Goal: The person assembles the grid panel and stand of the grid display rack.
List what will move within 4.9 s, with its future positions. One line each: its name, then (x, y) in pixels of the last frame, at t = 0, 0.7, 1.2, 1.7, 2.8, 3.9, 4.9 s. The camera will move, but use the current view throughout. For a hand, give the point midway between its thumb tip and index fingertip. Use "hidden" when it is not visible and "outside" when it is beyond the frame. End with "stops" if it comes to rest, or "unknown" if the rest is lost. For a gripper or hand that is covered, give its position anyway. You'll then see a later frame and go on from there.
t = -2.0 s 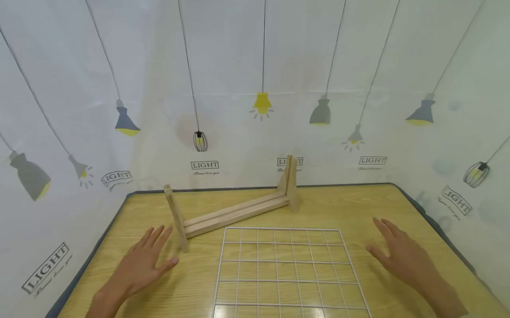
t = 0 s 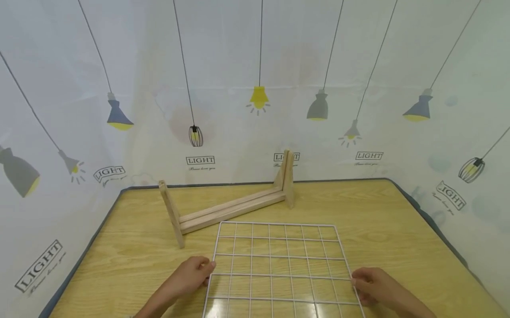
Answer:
white wire grid panel: (281, 269) (285, 264) (284, 251) (274, 230) (268, 202) (267, 188) (263, 181)
left hand: (217, 264) (218, 263) (216, 239) (208, 212) (202, 183) (200, 173) (191, 174)
right hand: (347, 272) (349, 262) (346, 240) (338, 212) (333, 183) (336, 172) (312, 178)

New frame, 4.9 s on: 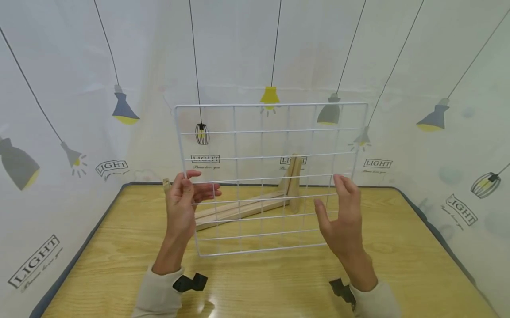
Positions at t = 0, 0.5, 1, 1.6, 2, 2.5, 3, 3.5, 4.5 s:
white wire grid panel: (272, 185) (274, 185) (278, 185) (284, 188) (288, 186) (294, 185) (301, 179) (311, 173) (311, 166)
left hand: (198, 175) (200, 175) (203, 176) (209, 179) (212, 179) (210, 175) (172, 171) (181, 195) (187, 199)
right hand: (324, 185) (283, 195) (272, 190) (271, 185) (274, 183) (278, 181) (285, 178) (290, 173) (291, 169)

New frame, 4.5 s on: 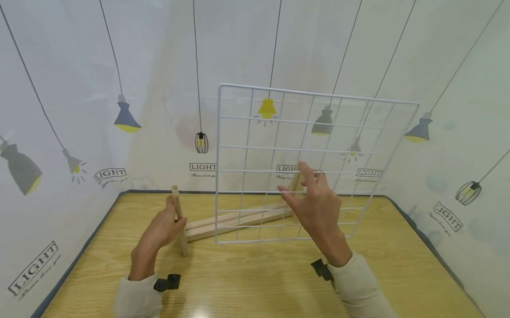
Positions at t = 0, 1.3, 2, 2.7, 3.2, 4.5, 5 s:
white wire grid panel: (308, 172) (313, 160) (312, 149) (313, 135) (311, 132) (311, 129) (312, 127)
wooden rack stand: (241, 220) (274, 238) (277, 241) stops
left hand: (186, 205) (213, 211) (220, 217) stops
right hand: (288, 175) (290, 163) (289, 154) (290, 143) (288, 139) (287, 136) (289, 134)

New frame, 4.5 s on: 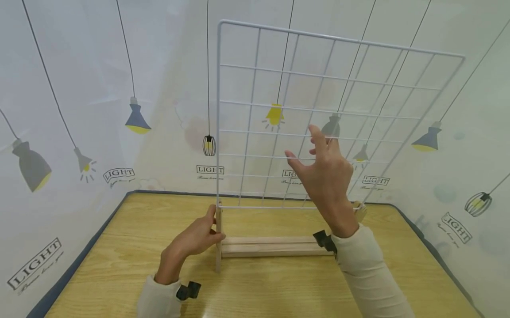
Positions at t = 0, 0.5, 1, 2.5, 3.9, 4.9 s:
white wire grid panel: (320, 134) (322, 133) (322, 132) (315, 139) (311, 147) (311, 147)
left hand: (224, 219) (225, 219) (225, 219) (226, 219) (225, 211) (231, 154)
right hand: (296, 141) (298, 139) (298, 137) (293, 145) (290, 152) (290, 152)

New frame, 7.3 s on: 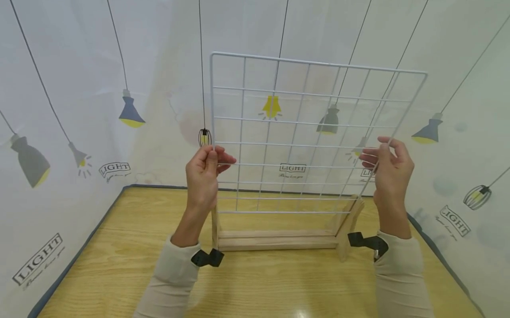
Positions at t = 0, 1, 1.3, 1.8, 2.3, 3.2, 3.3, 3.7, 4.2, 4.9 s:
white wire grid panel: (304, 146) (303, 150) (303, 151) (303, 153) (302, 155) (301, 158) (301, 157) (301, 159) (300, 160) (299, 162)
left hand: (223, 150) (225, 154) (225, 155) (225, 157) (225, 158) (225, 160) (225, 161) (225, 162) (224, 164) (224, 166)
right hand: (374, 141) (371, 145) (370, 146) (369, 148) (368, 150) (366, 153) stops

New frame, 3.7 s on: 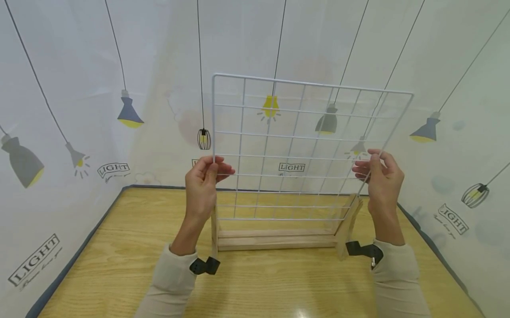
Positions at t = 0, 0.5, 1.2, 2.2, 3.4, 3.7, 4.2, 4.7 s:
white wire grid panel: (300, 158) (299, 160) (298, 162) (296, 164) (293, 168) stops
left hand: (224, 162) (223, 164) (223, 166) (222, 166) (221, 171) stops

